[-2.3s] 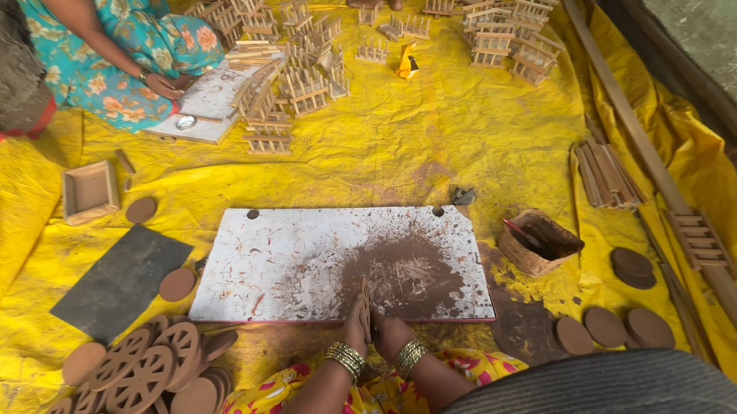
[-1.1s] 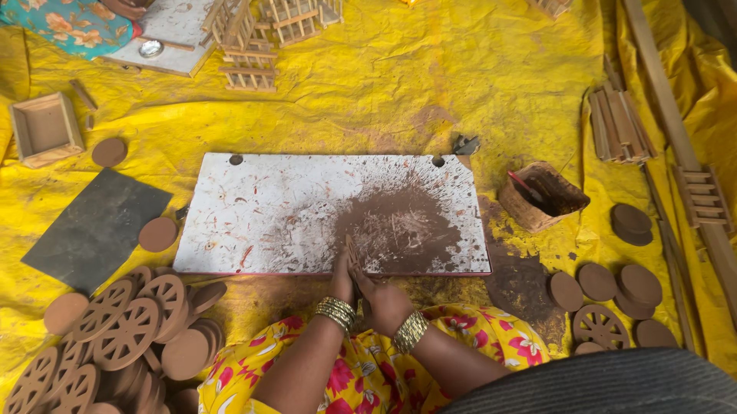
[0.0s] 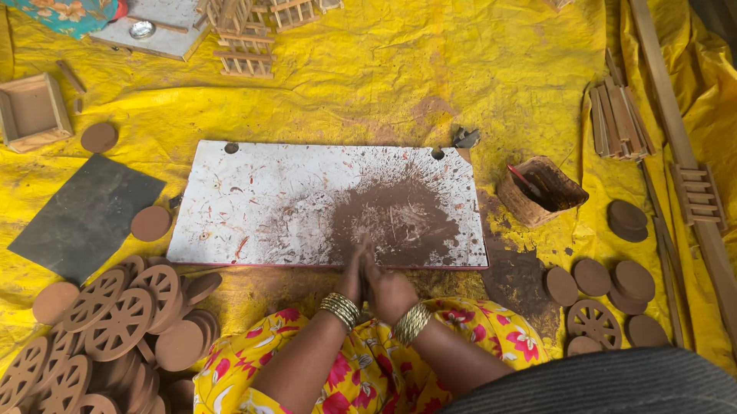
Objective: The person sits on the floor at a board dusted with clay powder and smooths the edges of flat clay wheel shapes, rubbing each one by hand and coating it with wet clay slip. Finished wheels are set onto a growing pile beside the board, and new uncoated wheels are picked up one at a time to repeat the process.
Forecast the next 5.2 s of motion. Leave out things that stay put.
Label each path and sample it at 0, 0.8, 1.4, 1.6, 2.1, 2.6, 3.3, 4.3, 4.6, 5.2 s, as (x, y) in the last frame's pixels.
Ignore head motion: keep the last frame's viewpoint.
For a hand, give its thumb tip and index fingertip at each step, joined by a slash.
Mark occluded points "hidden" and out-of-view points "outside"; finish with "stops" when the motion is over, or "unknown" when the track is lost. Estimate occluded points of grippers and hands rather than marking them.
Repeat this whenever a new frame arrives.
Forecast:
brown spoked wheel: (363, 270) (360, 258) (344, 255) (364, 260) (362, 258) (355, 257) (364, 255) (343, 253) (352, 258) (348, 257)
left hand: (356, 243)/(373, 247) (353, 244)/(359, 237) (334, 239)/(348, 243) (354, 251)/(365, 247) (353, 251)/(365, 253) (349, 245)/(356, 245) (366, 257)/(361, 244) (329, 252)/(340, 244) (335, 253)/(347, 246) (338, 245)/(348, 241)
right hand: (372, 277)/(370, 249) (372, 289)/(373, 257) (360, 299)/(353, 262) (367, 289)/(374, 264) (373, 293)/(369, 258) (369, 297)/(358, 264) (360, 285)/(362, 279) (367, 298)/(362, 263) stops

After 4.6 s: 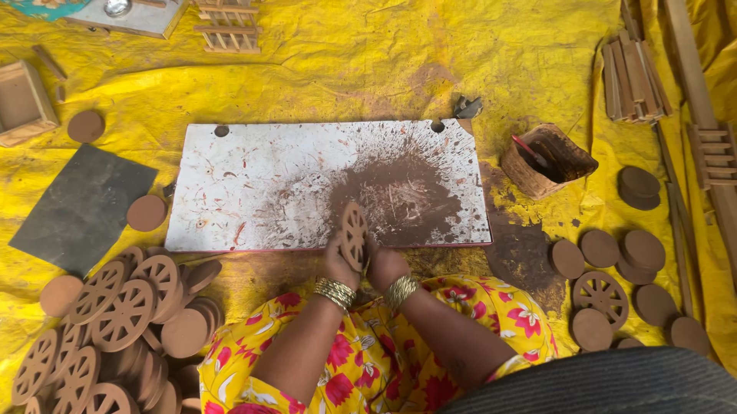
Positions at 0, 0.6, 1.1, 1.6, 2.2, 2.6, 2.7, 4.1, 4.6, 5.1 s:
brown spoked wheel: (354, 236) (350, 235) (356, 238) (354, 238) (357, 254) (350, 251) (355, 249) (352, 241) (355, 240) (359, 242)
small dark sandpaper piece: (370, 245) (363, 253) hidden hidden (372, 235) (350, 230) (377, 241) (378, 232) (400, 216) (390, 229)
left hand: (336, 232)/(348, 224) (339, 224)/(349, 219) (336, 227)/(359, 224) (333, 226)/(361, 230) (343, 235)/(370, 238) (332, 230)/(361, 225) stops
right hand: (370, 277)/(368, 247) (371, 275)/(364, 245) (370, 285)/(358, 244) (365, 255)/(346, 229) (369, 247)/(368, 222) (371, 237)/(359, 213) (384, 250)/(375, 230) (387, 240)/(388, 235) (394, 235)/(397, 223) (392, 235)/(398, 230)

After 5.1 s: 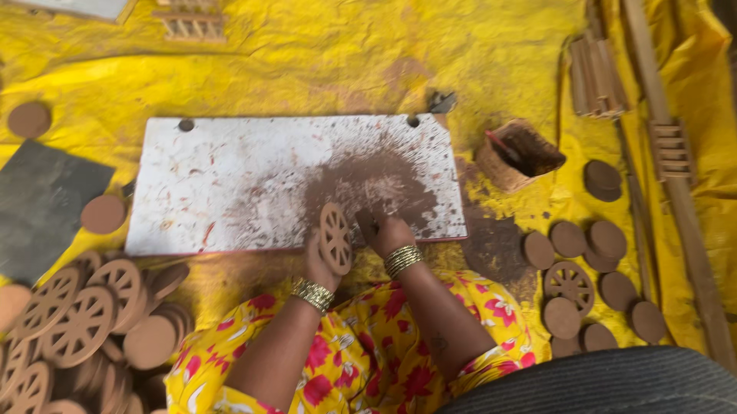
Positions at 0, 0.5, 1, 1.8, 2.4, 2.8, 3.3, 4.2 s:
brown spoked wheel: (335, 238) (331, 238) (343, 231) (354, 235) (345, 237) (342, 244) (350, 239) (345, 237)
small dark sandpaper piece: (366, 224) (355, 226) (379, 220) (359, 214) (346, 222) (338, 229) (346, 225) (351, 215)
left hand: (311, 229)/(333, 221) (309, 226)/(332, 218) (331, 222)/(326, 217) (353, 244)/(352, 231) (348, 238)/(349, 229) (359, 235)/(360, 229) (358, 248)/(355, 237) (344, 247)/(346, 236)
right hand: (369, 230)/(375, 225) (362, 237)/(363, 225) (387, 226)/(373, 211) (358, 213)/(352, 204) (350, 231)/(355, 204) (348, 232)/(343, 218) (352, 222)/(348, 213) (357, 215)/(343, 208)

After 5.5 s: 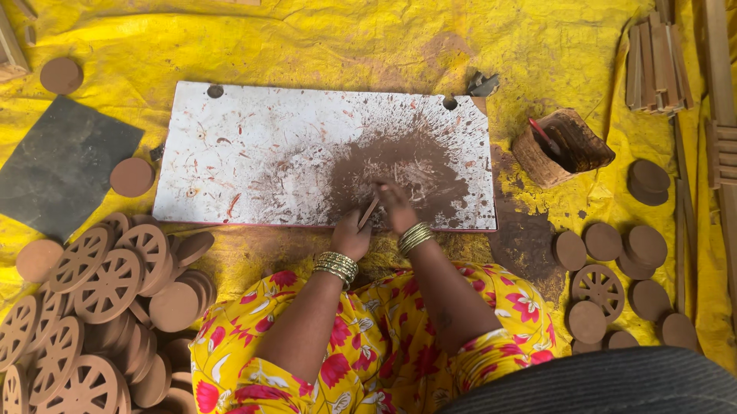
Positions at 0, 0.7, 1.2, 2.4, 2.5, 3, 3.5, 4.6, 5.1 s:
brown spoked wheel: (368, 212) (353, 199) (359, 212) (375, 209) (373, 210) (379, 215) (371, 221) (340, 199) (358, 217)
small dark sandpaper piece: (378, 193) (375, 214) (355, 202) (389, 191) (379, 194) (386, 198) (368, 210) (353, 227) (386, 206)
left hand: (368, 221)/(368, 208) (360, 210)/(355, 209) (365, 218)/(362, 208) (362, 226)/(370, 200) (370, 232)/(366, 206) (373, 232)/(374, 213) (369, 233)/(372, 219) (332, 207)/(329, 196) (336, 196)/(353, 201)
right hand: (380, 185)/(368, 181) (377, 218)/(381, 188) (379, 216)/(356, 190) (387, 190)/(380, 180) (386, 190)/(374, 183) (382, 206)/(369, 193) (379, 227)/(367, 209) (354, 224)/(346, 215) (381, 205)/(378, 201)

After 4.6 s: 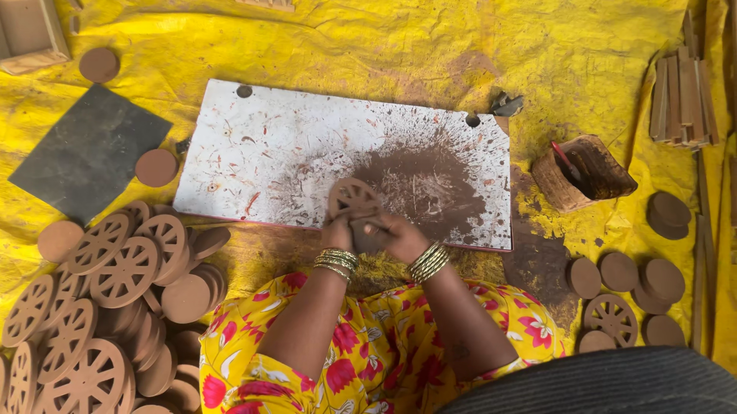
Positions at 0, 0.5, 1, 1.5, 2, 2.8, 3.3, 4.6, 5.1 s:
brown spoked wheel: (355, 206) (372, 225) (370, 226) (370, 221) (378, 183) (365, 203) (249, 178) hidden hidden
small dark sandpaper piece: (366, 235) (400, 216) (395, 216) (395, 213) (427, 189) (392, 202) (359, 265) (433, 281) (553, 320)
left hand: (347, 213)/(345, 202) (351, 202)/(367, 208) (346, 204)/(361, 209) (366, 195)/(368, 193) (354, 177)/(353, 160) (328, 174)/(363, 155) (208, 204)/(227, 175) (216, 235)/(214, 222) (448, 279)/(455, 268)
right hand: (368, 232)/(360, 222) (395, 214)/(392, 211) (393, 215)/(397, 211) (388, 211)/(396, 203) (424, 192)/(423, 182) (395, 237)/(378, 204) (371, 274)/(348, 259) (448, 291)/(446, 277) (566, 313)/(566, 310)

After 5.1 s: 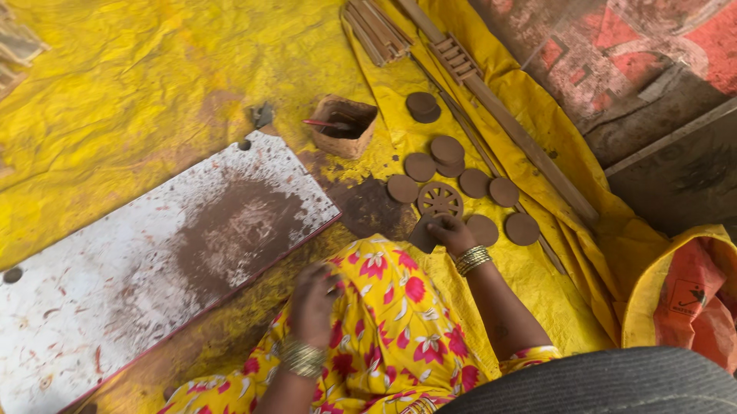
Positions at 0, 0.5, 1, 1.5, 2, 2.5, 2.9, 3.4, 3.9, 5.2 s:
brown spoked wheel: (439, 202) (437, 207) (443, 208) (385, 207) (233, 278) (243, 270) (243, 284) (253, 268) (249, 279) (242, 283)
small dark sandpaper piece: (424, 235) (429, 222) (445, 220) (399, 203) (275, 221) (268, 244) (252, 274) (271, 245) (253, 271) (253, 270)
left hand: (318, 277)/(319, 265) (411, 246)/(408, 232) (409, 238)/(408, 225) (338, 252)/(335, 234) (241, 269)/(241, 258) (266, 274)/(258, 255) (264, 286)/(262, 272) (266, 284)/(262, 267) (268, 282)/(265, 273) (281, 279)/(277, 278)
right hand: (425, 224)/(426, 220) (426, 211)/(437, 203) (446, 208)/(453, 205) (411, 202)/(417, 196) (279, 213)/(278, 210) (278, 247)/(270, 244) (272, 286)/(236, 266) (262, 271)/(253, 251) (267, 281)/(246, 271) (255, 264)/(254, 258)

